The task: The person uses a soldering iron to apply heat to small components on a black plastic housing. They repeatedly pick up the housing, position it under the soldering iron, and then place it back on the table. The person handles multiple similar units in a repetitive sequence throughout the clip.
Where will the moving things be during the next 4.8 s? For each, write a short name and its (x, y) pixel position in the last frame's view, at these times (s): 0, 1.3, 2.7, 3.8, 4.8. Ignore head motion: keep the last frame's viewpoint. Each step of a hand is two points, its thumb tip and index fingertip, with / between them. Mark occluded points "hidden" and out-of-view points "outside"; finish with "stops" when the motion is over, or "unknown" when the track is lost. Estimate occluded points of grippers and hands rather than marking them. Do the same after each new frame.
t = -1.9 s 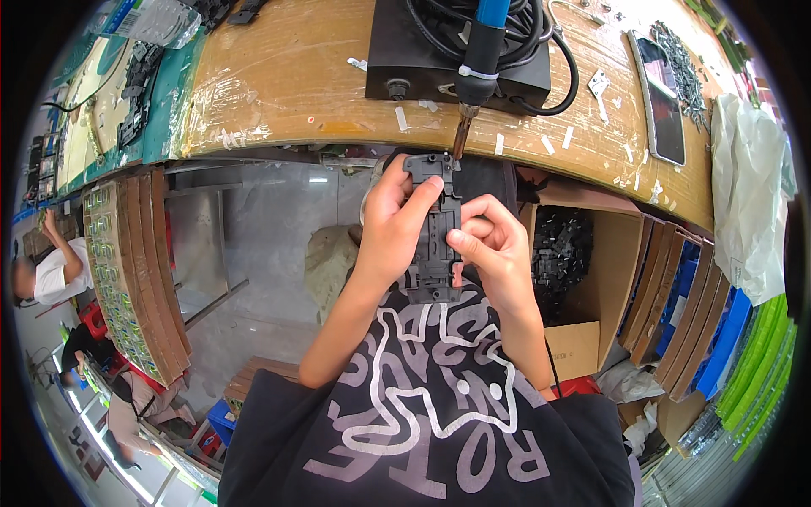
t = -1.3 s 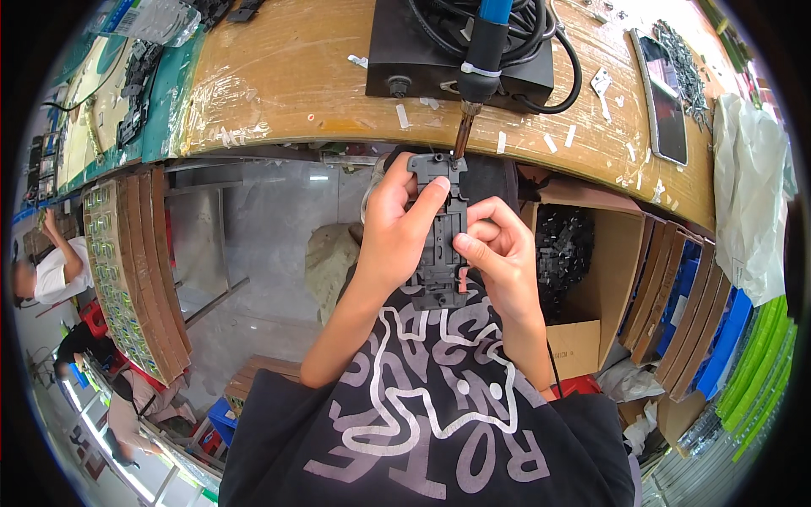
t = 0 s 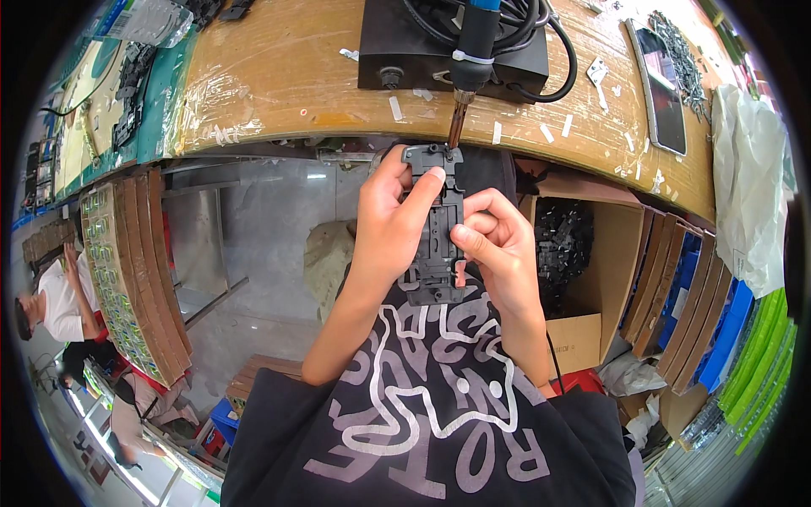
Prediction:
black plastic housing: (436, 226) outside outside stops
black plastic housing: hidden hidden (437, 231) (465, 253) (462, 258)
small metal contact: hidden hidden (642, 204) (527, 227) (521, 233)
left hand: (438, 173)/(441, 163) outside (438, 275)/(399, 229) (418, 272)/(442, 240) (426, 267)/(446, 246)
right hand: (456, 227)/(461, 219) (683, 219)/(690, 222) (638, 212)/(662, 203) (526, 234)/(546, 223) (524, 238)/(540, 231)

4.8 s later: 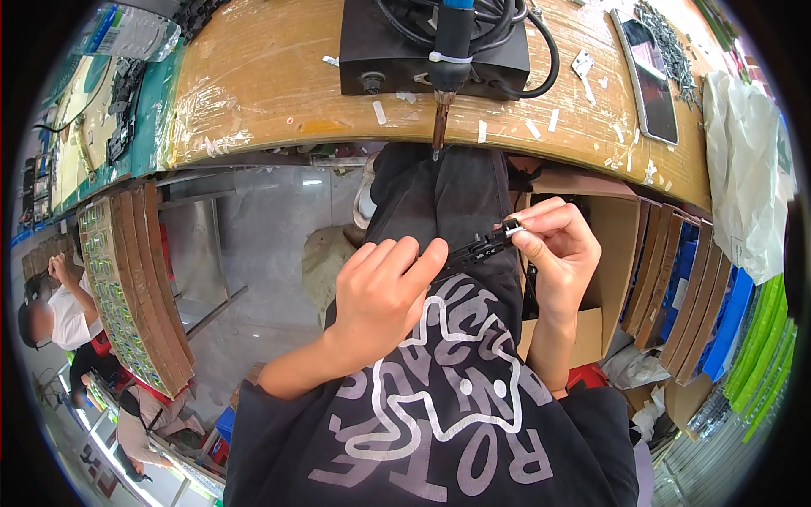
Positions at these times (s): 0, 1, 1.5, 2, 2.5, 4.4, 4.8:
black plastic housing: (454, 259) (448, 255) (449, 256) (449, 257) (419, 280) (435, 236) (434, 235)
left hand: (419, 269)/(437, 247) (411, 268)/(431, 247) (411, 270)/(431, 248) (427, 299)/(431, 252) (445, 261)/(449, 266) (431, 184)/(429, 172) (431, 182)/(429, 171)
right hand: (516, 236)/(531, 228) (506, 233)/(518, 228) (507, 233)/(516, 231) (501, 235)/(500, 223) (480, 267)/(481, 267) (451, 245)/(451, 225) (450, 243)/(451, 222)

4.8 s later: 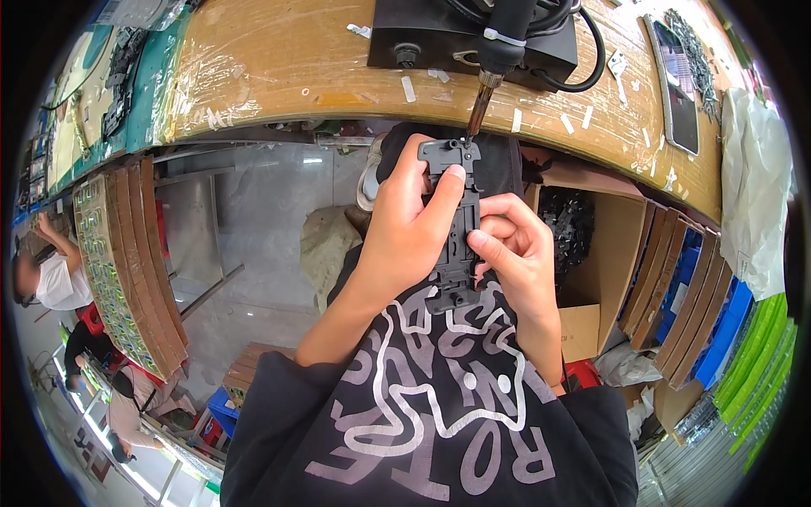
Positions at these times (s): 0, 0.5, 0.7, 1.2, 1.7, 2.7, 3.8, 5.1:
black plastic housing: (455, 226) (453, 219) (454, 218) (457, 217) (459, 217) (461, 217) outside outside
left hand: (457, 169)/(453, 157) (455, 161)/(453, 148) (456, 161)/(455, 146) (458, 162)/(454, 150) (458, 161)/(452, 149) (458, 180)/(440, 168) outside (344, 263)/(340, 163)
right hand: (472, 234)/(472, 213) (473, 226)/(470, 206) (475, 226)/(472, 205) (478, 227)/(474, 205) (476, 224)/(471, 205) (482, 223)/(487, 208) (709, 188)/(709, 179) (699, 118)/(699, 111)

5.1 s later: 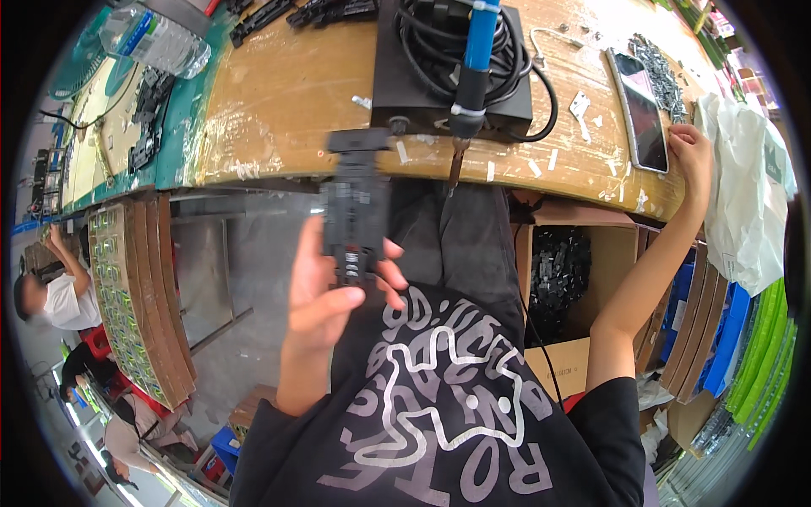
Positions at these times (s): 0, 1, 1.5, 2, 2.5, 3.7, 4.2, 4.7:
black plastic housing: (356, 213) (408, 275) (407, 292) (406, 316) (425, 341) (437, 263) stops
left hand: (354, 290)/(350, 212) (459, 306)/(429, 238) (462, 311)/(423, 262) (460, 317)/(421, 266) (458, 314)/(439, 277) (438, 222)/(438, 210) stops
right hand: (672, 137)/(671, 130) (504, 299)/(528, 283) (500, 295)/(532, 276) (495, 291)/(524, 276) (501, 294)/(506, 280) (460, 276)/(462, 251) (464, 276)/(465, 253) unknown

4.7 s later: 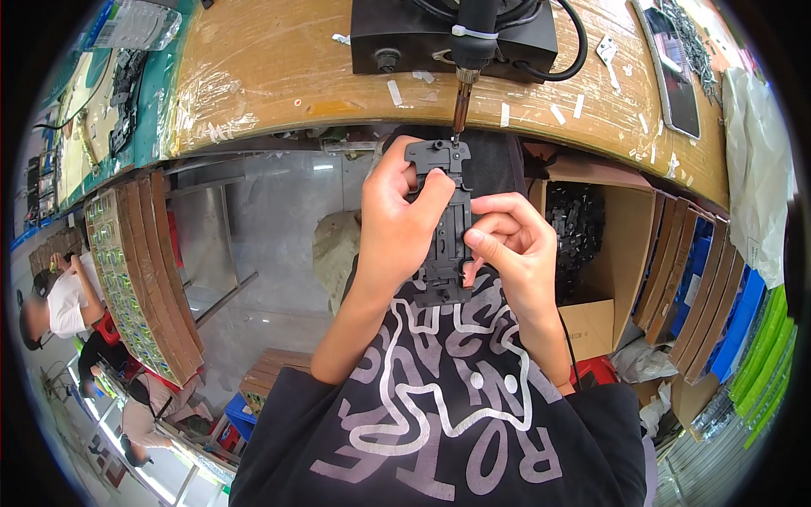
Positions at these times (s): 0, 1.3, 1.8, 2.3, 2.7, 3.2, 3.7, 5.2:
black plastic housing: (444, 223) (445, 216) (444, 214) (445, 212) (445, 214) (445, 212) (445, 212) outside
left hand: (444, 174)/(443, 160) (443, 168)/(443, 149) (442, 164)/(442, 145) (442, 162)/(442, 144) (442, 165)/(442, 146) (441, 163)/(443, 145) (441, 162)/(441, 143) outside

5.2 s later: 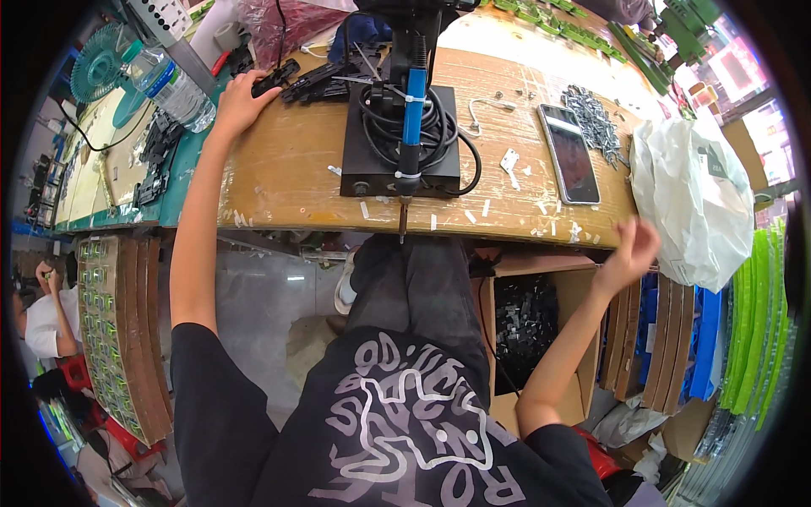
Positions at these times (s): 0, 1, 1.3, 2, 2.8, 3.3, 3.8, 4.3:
black plastic housing: hidden (374, 269) (419, 301) (423, 319) (421, 323) (425, 324) (424, 337) (391, 342)
small metal contact: hidden hidden (487, 265) (465, 288) (459, 293) (459, 295) (465, 305) hidden
left hand: (275, 90)/(260, 74) (373, 294)/(381, 272) (423, 323)/(418, 310) (430, 335)/(423, 319) (421, 338)/(422, 315) (423, 338)/(421, 320) (404, 313)/(428, 325) (409, 309)/(427, 308)
right hand: (630, 221)/(636, 221) (601, 182)/(605, 169) (491, 269)/(503, 256) (469, 293)/(478, 280) (464, 297)/(474, 288) (464, 296)/(470, 288) (465, 311)/(463, 298) (433, 315)/(427, 304)

